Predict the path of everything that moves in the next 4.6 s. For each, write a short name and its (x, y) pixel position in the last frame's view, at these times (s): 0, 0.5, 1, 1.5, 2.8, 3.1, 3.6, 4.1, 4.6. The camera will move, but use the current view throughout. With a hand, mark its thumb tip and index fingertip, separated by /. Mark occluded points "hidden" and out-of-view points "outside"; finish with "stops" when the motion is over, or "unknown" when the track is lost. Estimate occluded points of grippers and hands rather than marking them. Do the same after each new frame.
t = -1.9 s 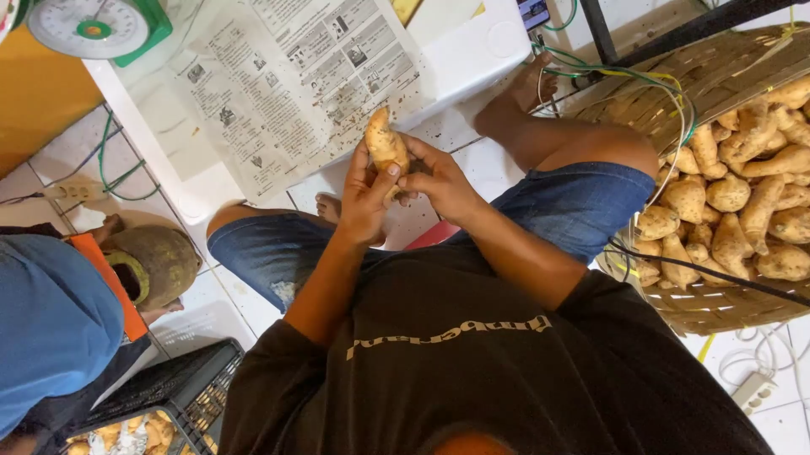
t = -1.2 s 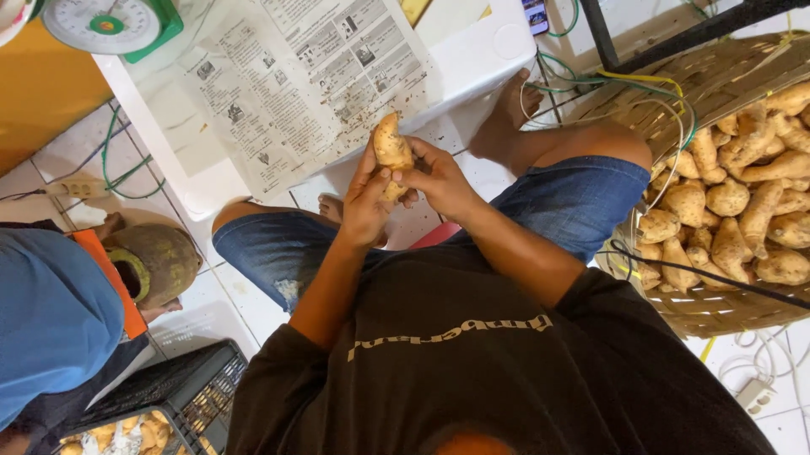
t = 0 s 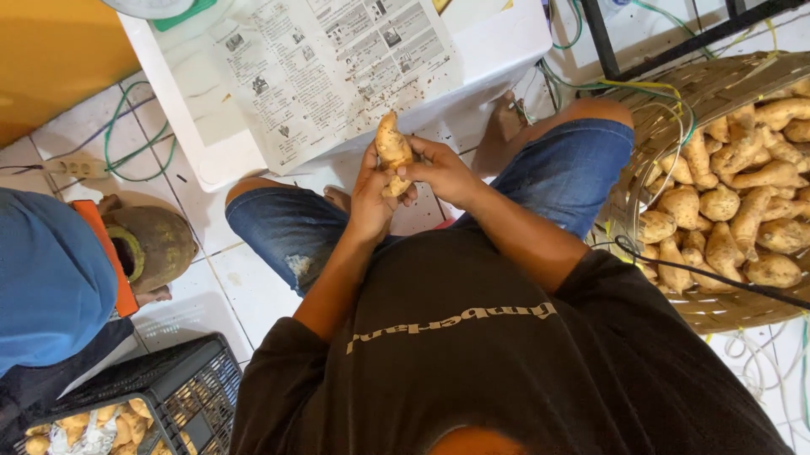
curved tan sweet potato: (394, 152) (391, 156) (377, 162) (369, 163) (367, 166) (368, 165) (367, 166) (317, 203) (309, 234)
left hand: (388, 175)/(390, 135) (388, 180)/(388, 139) (376, 187)/(372, 144) (369, 190)/(365, 148) (366, 183)/(366, 147) (367, 187)/(364, 151) (369, 192)/(361, 147) (299, 213)/(299, 174) (295, 245)/(298, 209)
right hand: (402, 174)/(387, 144) (400, 178)/(384, 153) (388, 182)/(374, 154) (378, 182)/(365, 160) (370, 183)/(359, 149) (371, 183)/(359, 151) (374, 179)/(369, 140) outside (530, 13)/outside

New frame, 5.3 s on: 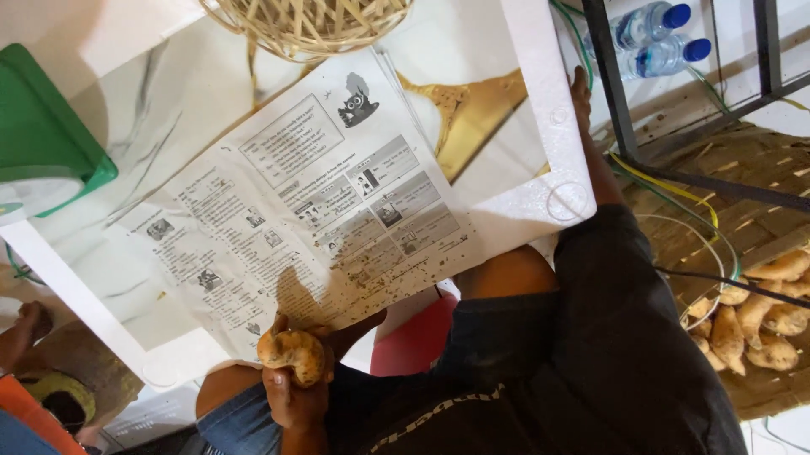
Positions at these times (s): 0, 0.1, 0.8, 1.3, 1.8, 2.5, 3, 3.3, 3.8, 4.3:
curved tan sweet potato: (295, 353) (301, 349) (305, 320) (303, 268) (325, 188) (329, 183) (337, 190) (336, 199) (335, 207) (332, 219)
left hand: (273, 370)/(282, 310) (280, 366)/(288, 307) (294, 339)/(296, 284) (318, 294)/(295, 236) (332, 227)/(303, 172) (335, 204)/(284, 172) (331, 190)/(283, 151) (312, 187)/(286, 159) (296, 189)/(305, 158) (258, 161)/(323, 177)
right hand: (547, 97)/(568, 72) (551, 92)/(574, 65) (600, 80)/(592, 70) (514, 166)/(506, 164) (352, 210)/(352, 123) (359, 191)/(356, 157) (347, 223)/(344, 160) (349, 226)/(339, 174) (353, 226)/(338, 200) (343, 242)/(331, 214)

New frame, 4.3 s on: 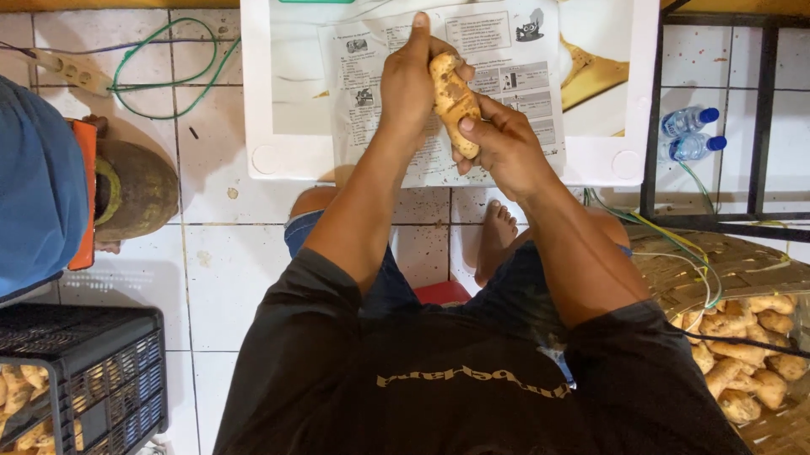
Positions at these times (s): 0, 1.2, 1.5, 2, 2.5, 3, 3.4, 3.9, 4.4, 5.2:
curved tan sweet potato: (456, 102) (465, 106) (468, 81) (498, 64) (509, 65) (506, 56) (472, 78) (459, 88) (457, 73) (469, 86)
left hand: (418, 22)/(459, 61) (450, 45)/(470, 61) (482, 87)/(468, 28) (441, 77)/(421, 11) (592, 383)/(622, 377) (602, 310)/(652, 280) (475, 81)/(450, 17) (434, 47)/(462, 49) (434, 71)/(444, 36) (452, 88)/(467, 54)
right hand: (463, 123)/(447, 103) (479, 123)/(458, 110) (505, 88)/(478, 105) (536, 63)/(491, 82) (540, 46)/(497, 45) (540, 22)/(490, 32) (495, 63)/(459, 79) (467, 90)/(451, 94) (467, 82)/(481, 46) (494, 94)/(491, 44)

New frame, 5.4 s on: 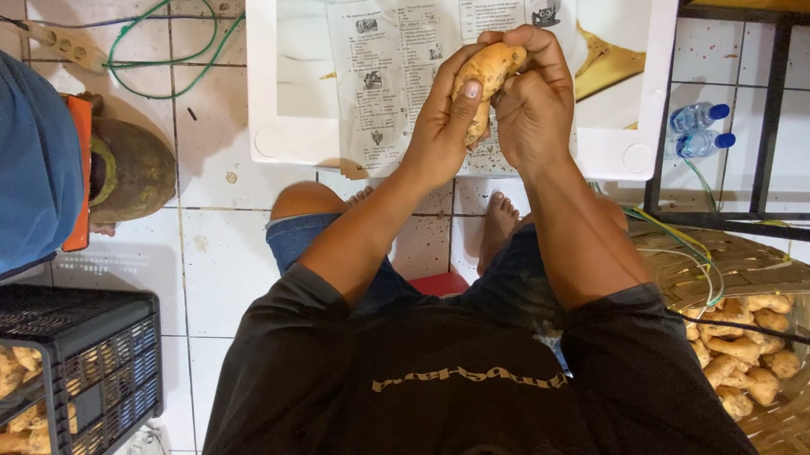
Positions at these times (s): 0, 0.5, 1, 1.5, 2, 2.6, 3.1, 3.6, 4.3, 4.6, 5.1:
curved tan sweet potato: (483, 78) (472, 74) (475, 82) (487, 99) (482, 88) (477, 90) stops
left hand: (472, 89)/(478, 47) (450, 66)/(472, 40) (449, 68)/(479, 54) (468, 88)/(469, 79) (457, 79)/(468, 71) (470, 93)/(466, 71) (451, 75)/(469, 75) (467, 81)/(475, 84) (468, 87)/(478, 77) (462, 86)/(465, 73) (470, 91)/(471, 56)
right hand: (511, 88)/(512, 38) (550, 68)/(548, 53) (491, 81)/(496, 32) (512, 41)/(522, 63) (510, 88)/(500, 46) (509, 88)/(502, 60) (519, 60)/(511, 34) (502, 94)/(494, 52) (493, 84)/(492, 64) (506, 66)/(493, 51) (499, 68)/(487, 55)

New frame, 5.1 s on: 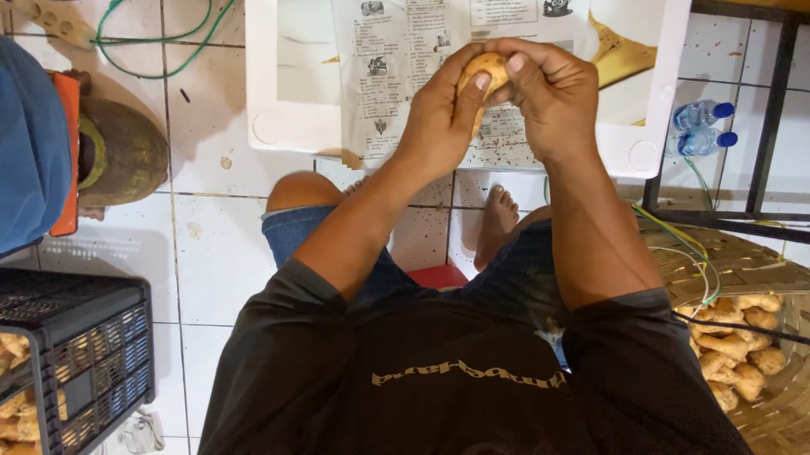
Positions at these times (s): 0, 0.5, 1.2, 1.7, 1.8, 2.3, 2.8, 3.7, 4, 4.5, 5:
curved tan sweet potato: (481, 81) (476, 87) (489, 58) (494, 73) (494, 75) (494, 78) (500, 75) (495, 59) (482, 68) stops
left hand: (481, 83)/(482, 46) (485, 79)/(478, 49) (453, 60)/(486, 58) (466, 67)/(484, 62) (468, 68)/(484, 64) (473, 74)/(486, 61) (474, 72)/(494, 54) (461, 73)/(471, 41) (469, 72)/(472, 40) (469, 72)/(474, 41) (480, 82)/(482, 48)
right hand: (512, 59)/(500, 46) (505, 64)/(497, 49) (619, 54)/(600, 69) (541, 80)/(531, 38) (538, 80)/(530, 42) (531, 65)/(533, 58) (522, 70)/(528, 44) (529, 71)/outside (509, 94)/(505, 38) (507, 96)/(501, 39) (519, 85)/(506, 40)

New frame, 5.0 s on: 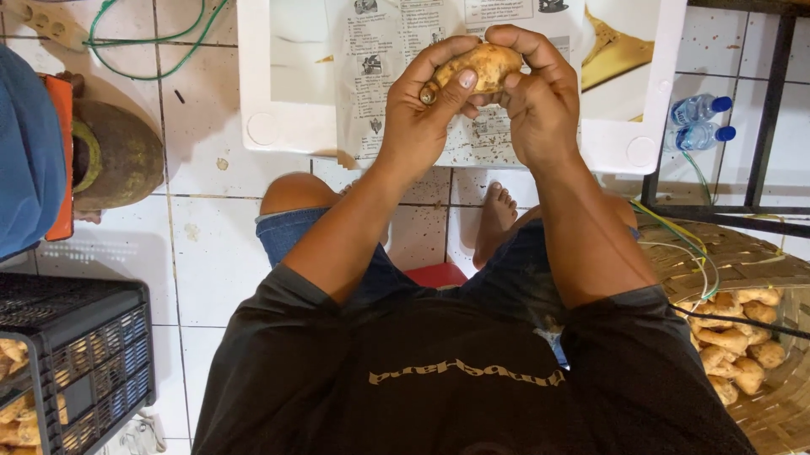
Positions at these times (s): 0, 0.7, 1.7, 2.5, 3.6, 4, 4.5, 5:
curved tan sweet potato: (473, 71) (480, 79) (476, 79) (476, 80) (474, 86) (476, 82) (472, 93) (461, 68)
left hand: (470, 79)/(472, 45) (480, 94)/(481, 55) (478, 95)/(479, 56) (479, 98)/(478, 59) (468, 74)/(467, 55) (461, 79)/(464, 52) (454, 62)/(480, 90) (432, 53)/(466, 73)
right hand: (511, 81)/(497, 36) (517, 99)/(500, 50) (508, 94)/(495, 52) (512, 92)/(498, 50) (484, 63)/(471, 47) (493, 62)/(475, 42) (507, 63)/(491, 36) (518, 60)/(522, 20)

